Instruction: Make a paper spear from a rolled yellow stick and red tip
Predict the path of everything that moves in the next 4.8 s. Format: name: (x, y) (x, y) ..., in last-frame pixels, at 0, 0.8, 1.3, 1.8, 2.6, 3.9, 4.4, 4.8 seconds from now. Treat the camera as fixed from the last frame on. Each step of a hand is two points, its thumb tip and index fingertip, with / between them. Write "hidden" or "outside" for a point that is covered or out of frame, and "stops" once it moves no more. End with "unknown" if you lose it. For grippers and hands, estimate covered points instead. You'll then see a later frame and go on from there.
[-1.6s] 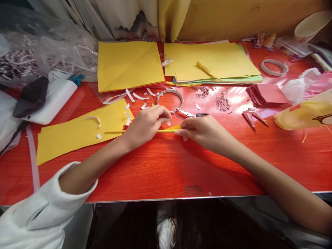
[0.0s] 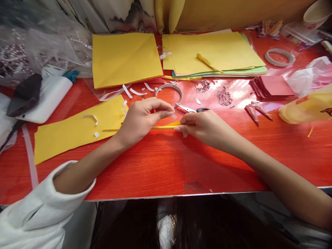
rolled yellow paper stick: (159, 127) (158, 128) (158, 128) (158, 128) (162, 127) (161, 106) (159, 109) (162, 121)
left hand: (173, 112)/(175, 111) (161, 103)/(162, 101) (145, 109)/(145, 106) (144, 106)/(143, 106) (174, 126)/(172, 127) (161, 106)/(161, 109) (163, 108)/(162, 114) (167, 119)/(168, 122)
right hand: (179, 128)/(185, 134) (180, 127)/(185, 134) (179, 128)/(186, 134) (179, 127)/(185, 133) (181, 125)/(185, 130) (245, 60)/(225, 65) (213, 88)/(207, 85) (190, 121)/(187, 123)

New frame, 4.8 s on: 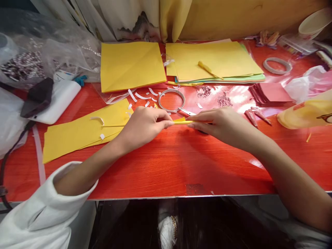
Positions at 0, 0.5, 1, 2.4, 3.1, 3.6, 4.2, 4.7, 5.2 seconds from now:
rolled yellow paper stick: (166, 124) (166, 125) (165, 128) (147, 147) (147, 152) (157, 142) (157, 138) hidden hidden
thin white tape roll: (172, 100) (172, 100) (172, 100) (182, 107) (182, 112) (184, 111) (198, 108) (197, 109) hidden
left hand: (171, 122)/(171, 126) (172, 125)/(174, 129) (152, 96)/(154, 99) (181, 124)/(183, 115) (170, 123)/(180, 118) (169, 117)/(176, 117) (178, 125)/(180, 122) (178, 131)/(182, 126) (179, 128)/(183, 124)
right hand: (192, 125)/(189, 127) (187, 127)/(182, 126) (189, 128)/(188, 130) (183, 135)/(181, 138) (184, 136)/(181, 139) (190, 129)/(182, 131) (188, 128)/(182, 131) (187, 130)/(183, 134) unknown

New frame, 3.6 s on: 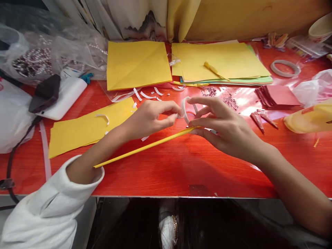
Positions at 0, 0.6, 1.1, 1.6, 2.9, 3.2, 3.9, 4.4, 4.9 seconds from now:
rolled yellow paper stick: (162, 141) (162, 137) hidden hidden (168, 160) (170, 149) (178, 129) (176, 129) (175, 127)
thin white tape roll: (190, 111) (205, 108) (204, 109) hidden (190, 122) (158, 101) stops
left hand: (175, 117)/(183, 117) (185, 125)/(186, 122) (185, 131)/(188, 126) (186, 128)/(189, 124) (184, 132)/(196, 124) (158, 102)/(161, 98) (178, 131)/(179, 129) (183, 130)/(182, 130) (183, 132)/(180, 133)

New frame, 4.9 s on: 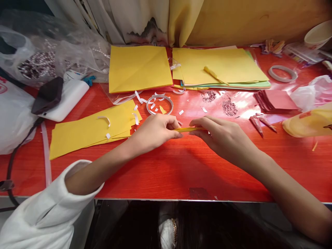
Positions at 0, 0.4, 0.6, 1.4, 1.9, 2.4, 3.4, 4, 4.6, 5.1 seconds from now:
rolled yellow paper stick: (175, 130) (172, 131) (169, 132) (164, 137) (166, 131) (159, 104) (161, 111) (165, 73) (173, 85) (171, 85)
thin white tape roll: (160, 106) (160, 106) (160, 106) (160, 106) (160, 106) (160, 106) (148, 111) (152, 113) (159, 121) (158, 120)
black-handled scissors: hidden hidden hidden hidden hidden (209, 133) (205, 134) (206, 140) (201, 131) (202, 129)
left hand: (184, 135)/(181, 135) (184, 128)/(181, 134) (184, 129)/(181, 135) (187, 132)/(178, 140) (189, 134)/(187, 132) (162, 101)/(160, 106) (163, 111)/(166, 106) (156, 89)/(157, 85) (167, 96)/(168, 96) (166, 96)/(166, 96)
right hand: (195, 130)/(192, 127) (194, 131)/(191, 128) (194, 132)/(192, 127) (192, 135)/(191, 130) (198, 130)/(201, 139) (222, 138)/(219, 131) (213, 153)/(191, 133) (213, 176)/(185, 137) (196, 145)/(190, 131) (197, 143)/(193, 133)

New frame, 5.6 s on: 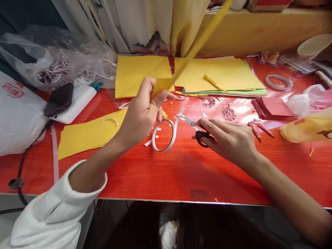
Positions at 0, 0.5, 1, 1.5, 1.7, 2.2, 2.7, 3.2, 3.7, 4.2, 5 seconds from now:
rolled yellow paper stick: (176, 75) (176, 115) (169, 94) (176, 119) (172, 120) (171, 132) (172, 134) (173, 133) (174, 131) (178, 130) (178, 132)
black-handled scissors: (198, 129) (196, 133) (193, 131) (191, 134) (190, 133) (193, 136) stops
left hand: (168, 94)/(167, 96) (182, 114)/(176, 124) (168, 97)/(173, 105) (182, 119)/(177, 126) (178, 120)/(173, 125) (183, 131)/(180, 135) (184, 129)/(182, 134) (185, 131)/(187, 133) (182, 131)/(184, 134) (185, 132)/(183, 136) (186, 133)/(182, 138)
right hand: (204, 132)/(199, 124) (200, 136)/(197, 127) (198, 136)/(192, 125) (201, 137)/(187, 129) (198, 138)/(189, 128) (195, 135)/(193, 130) (195, 135)/(193, 133) (198, 134)/(195, 136) (203, 132)/(199, 131) (201, 131)/(199, 130) (200, 131)/(199, 129)

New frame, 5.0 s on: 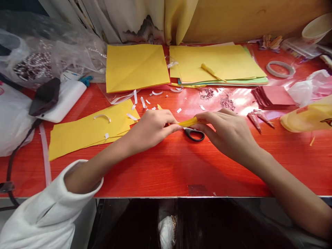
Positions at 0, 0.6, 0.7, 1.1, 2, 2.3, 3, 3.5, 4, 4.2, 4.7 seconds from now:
rolled yellow paper stick: (174, 127) (173, 127) (173, 127) (172, 135) (172, 137) (173, 140) (179, 140) (181, 140) (181, 141) (181, 142) (178, 144)
left hand: (182, 127)/(178, 132) (184, 126)/(183, 126) (181, 119)/(183, 115) (183, 123)/(193, 119) (185, 127)/(188, 118) (188, 132)/(194, 124) (188, 135)/(197, 131) (190, 135)/(201, 130) (189, 134)/(209, 118) (190, 135)/(210, 114) (192, 136)/(189, 140)
right hand: (196, 124)/(196, 123) (198, 125)/(198, 126) (199, 125)/(200, 127) (195, 132)/(198, 137) (196, 135)/(195, 139) (193, 137)/(195, 141) (194, 137)/(199, 143) (196, 137)/(197, 141) (196, 138)/(194, 139) (196, 138)/(195, 140) (194, 139)/(196, 142)

